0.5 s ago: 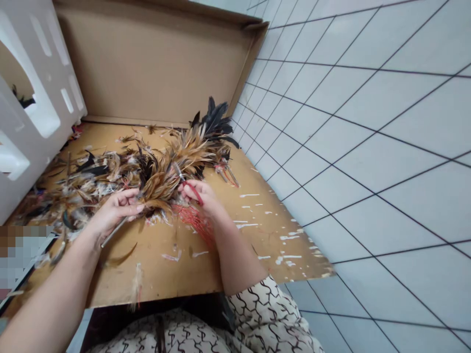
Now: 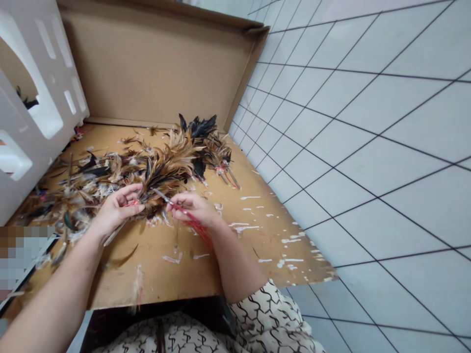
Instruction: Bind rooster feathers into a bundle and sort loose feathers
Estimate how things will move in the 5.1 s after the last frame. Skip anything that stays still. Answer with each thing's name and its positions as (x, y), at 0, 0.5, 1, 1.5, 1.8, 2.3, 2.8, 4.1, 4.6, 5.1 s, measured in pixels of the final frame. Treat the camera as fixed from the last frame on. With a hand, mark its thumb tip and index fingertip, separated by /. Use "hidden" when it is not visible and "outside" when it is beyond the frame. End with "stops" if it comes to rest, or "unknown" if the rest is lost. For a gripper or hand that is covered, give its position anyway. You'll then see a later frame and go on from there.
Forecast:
brown and black feather bundle: (169, 165) (184, 164) (195, 159) (203, 164) (172, 160) (177, 161) (189, 169) (173, 178) (168, 173) (168, 181)
red-handled scissors: (174, 206) (192, 186) (209, 185) (202, 193) (195, 182) (177, 205) (223, 178) (194, 186) (228, 172) (204, 183)
left hand: (147, 209)/(143, 187) (151, 213)/(148, 188) (148, 212)/(153, 205) (165, 221)/(160, 205) (154, 201)/(146, 204) (150, 200)/(144, 204) (152, 207)/(142, 216) (122, 209)/(136, 187) (122, 202)/(128, 189) (141, 210)/(131, 204)
right hand: (171, 213)/(169, 210) (184, 187)/(184, 190) (195, 181)/(199, 176) (187, 184)/(191, 180) (181, 186)/(183, 185) (168, 211)/(173, 207) (215, 168)/(214, 171) (186, 187)/(187, 189) (228, 164)/(218, 171) (198, 180)/(195, 187)

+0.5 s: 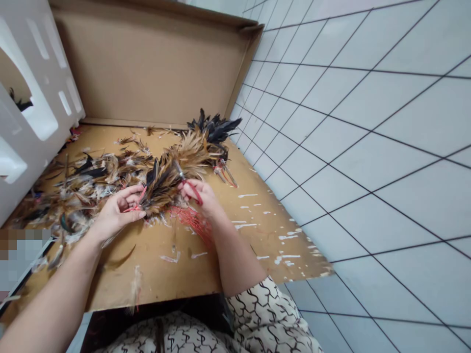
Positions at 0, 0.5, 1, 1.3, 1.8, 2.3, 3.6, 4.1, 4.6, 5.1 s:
brown and black feather bundle: (180, 164) (191, 158) (199, 163) (168, 160) (173, 160) (185, 168) (170, 177) (165, 173) (165, 180) (155, 176)
red-handled scissors: (188, 185) (206, 184) (199, 192) (192, 181) (174, 204) (219, 176) (191, 185) (224, 170) (201, 182) (217, 174)
left hand: (148, 213)/(145, 188) (144, 212)/(150, 205) (162, 221)/(157, 204) (151, 201)/(143, 204) (146, 200)/(141, 205) (148, 207)/(139, 216) (119, 210)/(133, 187) (119, 203)/(125, 190) (137, 210)/(127, 205) (126, 208)/(118, 201)
right hand: (180, 186)/(181, 189) (191, 180)/(196, 175) (183, 184)/(188, 179) (177, 185)/(180, 184) (165, 211)/(170, 207) (212, 166)/(211, 170) (182, 186)/(184, 189) (224, 162)/(214, 170) (194, 179)/(192, 186) (214, 166)/(206, 172)

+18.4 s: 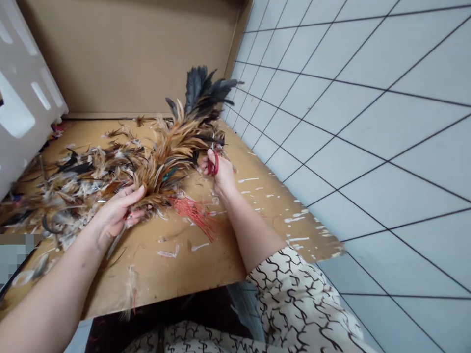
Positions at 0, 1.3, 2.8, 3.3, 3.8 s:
brown and black feather bundle: (173, 150) (177, 167) hidden (116, 190) (84, 180)
red-handled scissors: (213, 159) (222, 156) hidden hidden (194, 166)
left hand: (150, 191)/(143, 196) (155, 188)/(146, 208) (166, 215)/(168, 209) (143, 185)/(142, 175) (114, 175)/(109, 161)
right hand: (205, 146)/(203, 160) (214, 144)/(212, 157) unknown

